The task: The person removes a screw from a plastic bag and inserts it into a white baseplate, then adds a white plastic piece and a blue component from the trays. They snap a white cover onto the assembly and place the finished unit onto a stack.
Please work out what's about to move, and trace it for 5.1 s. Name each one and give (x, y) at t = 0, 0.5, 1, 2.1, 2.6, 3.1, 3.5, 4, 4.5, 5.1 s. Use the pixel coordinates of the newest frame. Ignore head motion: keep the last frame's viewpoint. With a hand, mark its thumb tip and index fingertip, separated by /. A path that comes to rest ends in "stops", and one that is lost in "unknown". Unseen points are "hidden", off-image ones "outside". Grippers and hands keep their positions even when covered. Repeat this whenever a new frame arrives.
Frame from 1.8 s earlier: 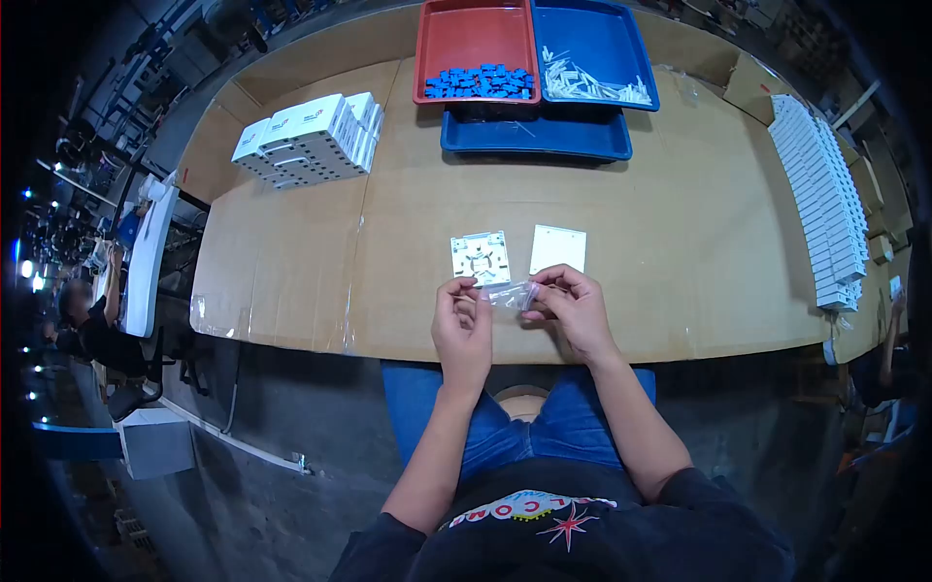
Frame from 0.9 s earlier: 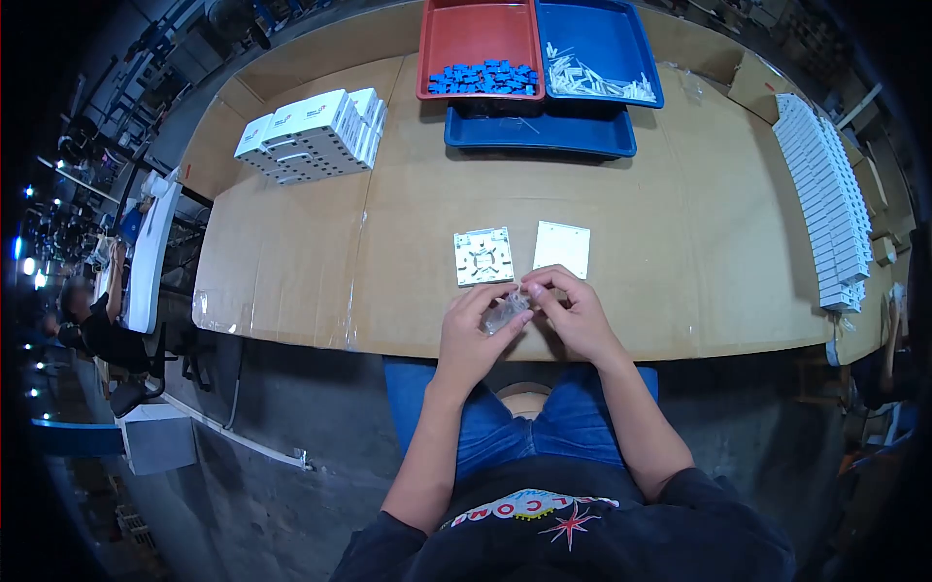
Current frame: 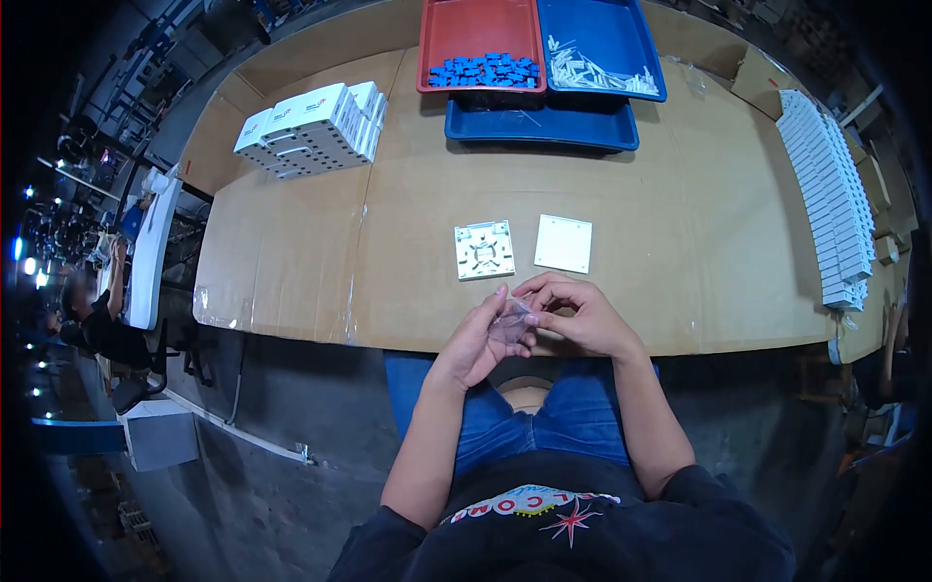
small clear plastic bag: (511, 322) (512, 318) (510, 324) (531, 303) (527, 299) (530, 295) (527, 289) (527, 288) (527, 289) (531, 295)
left hand: (504, 291)/(530, 308) (506, 292)/(528, 312) (505, 294)/(531, 307) (517, 277)/(550, 294) (510, 271)/(548, 283) (512, 269)/(551, 281) (511, 266)/(550, 277) stops
right hand: (533, 320)/(536, 318) (537, 305)/(528, 301) (539, 310)/(533, 312) (572, 252)/(566, 251) (571, 63)/(558, 55) (579, 74)/(580, 70) (560, 64)/(563, 58) (562, 69)/(563, 66) (562, 69)/(562, 67) (563, 106)/(554, 103)

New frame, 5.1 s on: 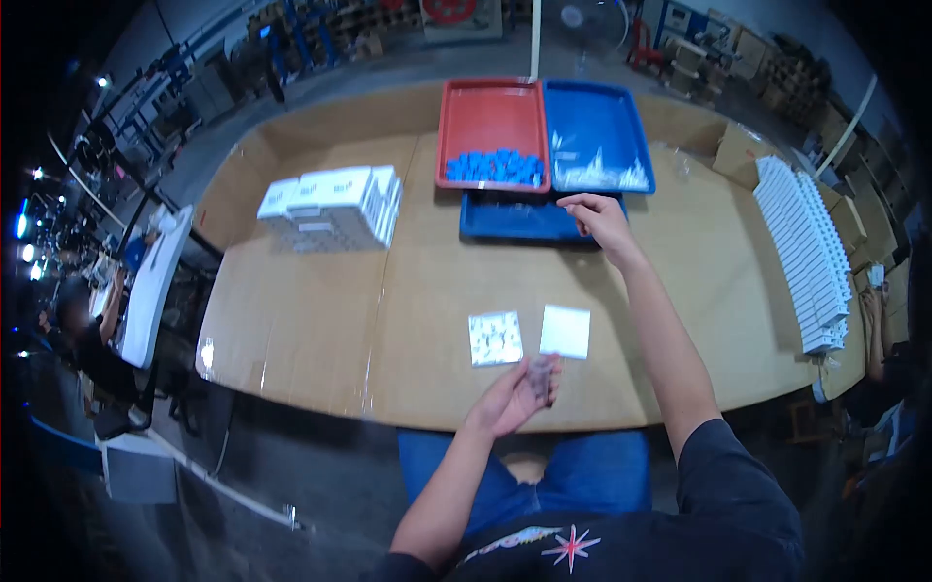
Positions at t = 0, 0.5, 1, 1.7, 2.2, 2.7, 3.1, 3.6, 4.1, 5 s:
small screw: (569, 207) (549, 351) (542, 373) hidden hidden hidden hidden hidden hidden hidden
small white plastic plug: hidden hidden hidden hidden hidden hidden hidden (563, 163) (570, 259) (540, 377)
right hand: (568, 209)/(561, 205) (557, 347)/(553, 341) (553, 370)/(545, 371) (533, 370)/(530, 382) (529, 363)/(529, 372) (560, 277)/(556, 274) (568, 184)/(565, 172) (567, 164)/(565, 157) (577, 257)/(575, 249) (547, 370)/(544, 372)

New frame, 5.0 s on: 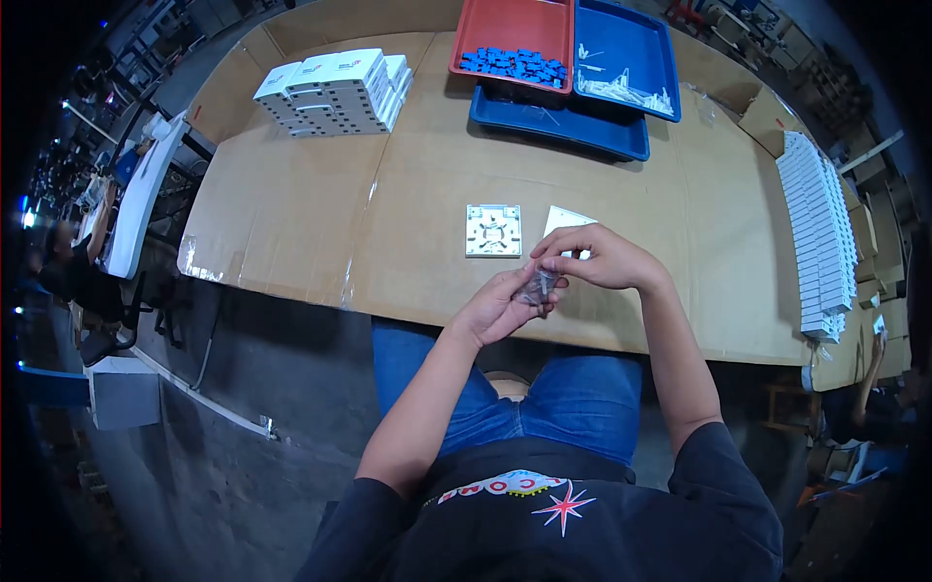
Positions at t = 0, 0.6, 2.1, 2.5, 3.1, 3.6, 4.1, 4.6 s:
small white plastic plug: (540, 272) hidden (530, 294) (531, 291) (532, 289) (530, 290) stops
small white plastic plug: hidden hidden hidden hidden (583, 77) (610, 93) (581, 234) (556, 261)
right hand: (550, 265)/(545, 268) (536, 263)/(530, 277) (572, 184)/(561, 190) (598, 86)/(597, 82) (587, 77)/(588, 76) (615, 87)/(612, 88) (587, 230)/(585, 230) (564, 257)/(557, 247)

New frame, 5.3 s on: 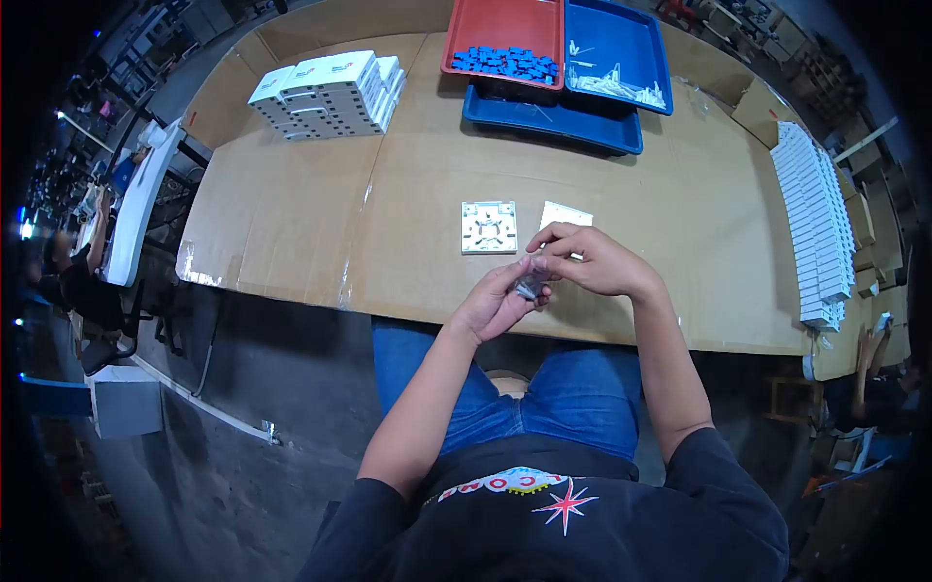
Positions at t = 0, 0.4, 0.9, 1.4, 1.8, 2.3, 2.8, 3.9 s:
thin translucent plastic sleeve: hidden hidden hidden hidden hidden (603, 51) (570, 199) hidden
right hand: (543, 263)/(536, 268) (525, 270)/(523, 279) (528, 269)/(525, 282) (603, 102)/(600, 99) (587, 81)/(592, 75) (604, 55)/(609, 55) (579, 197)/(580, 193) (541, 261)/(533, 267)

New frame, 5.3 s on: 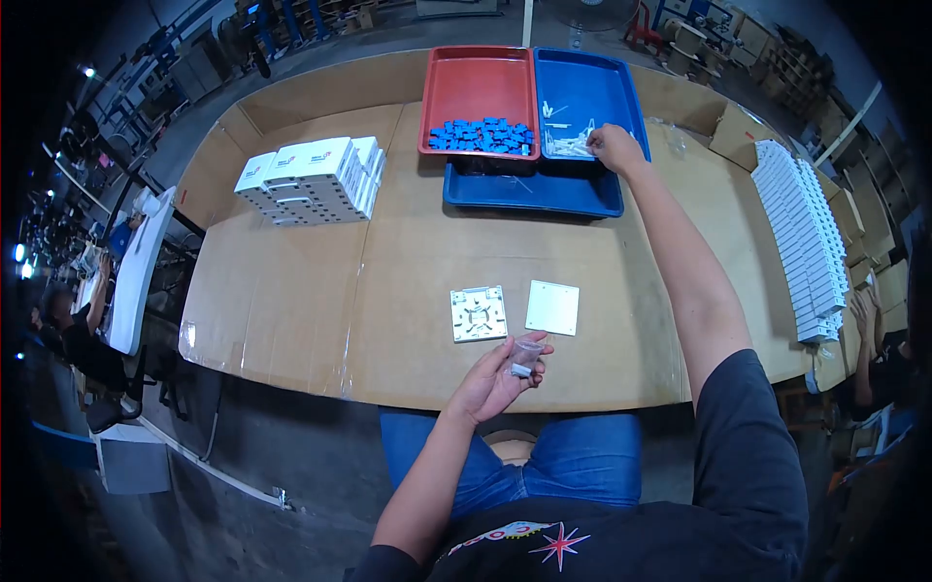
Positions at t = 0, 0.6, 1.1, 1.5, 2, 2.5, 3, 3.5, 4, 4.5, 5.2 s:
thin translucent plastic sleeve: hidden (615, 102) (615, 113) (558, 303) (528, 349) hidden hidden hidden hidden hidden hidden
left hand: (506, 335)/(542, 336) (511, 335)/(546, 339) (504, 335)/(541, 337) (505, 339)/(537, 337) (508, 343)/(539, 348) (511, 347)/(538, 351) (524, 352)/(546, 356) (520, 339)/(521, 330) (507, 337)/(511, 331) stops
right hand: (592, 148)/(590, 145) (614, 105)/(609, 105) (623, 120)/(614, 120) (576, 307)/(570, 300) (546, 348)/(539, 342) (534, 362)/(526, 356) (542, 353)/(541, 349) (542, 334)/(546, 313) (535, 334)/(530, 329) (533, 336)/(529, 333) (525, 338)/(520, 333)

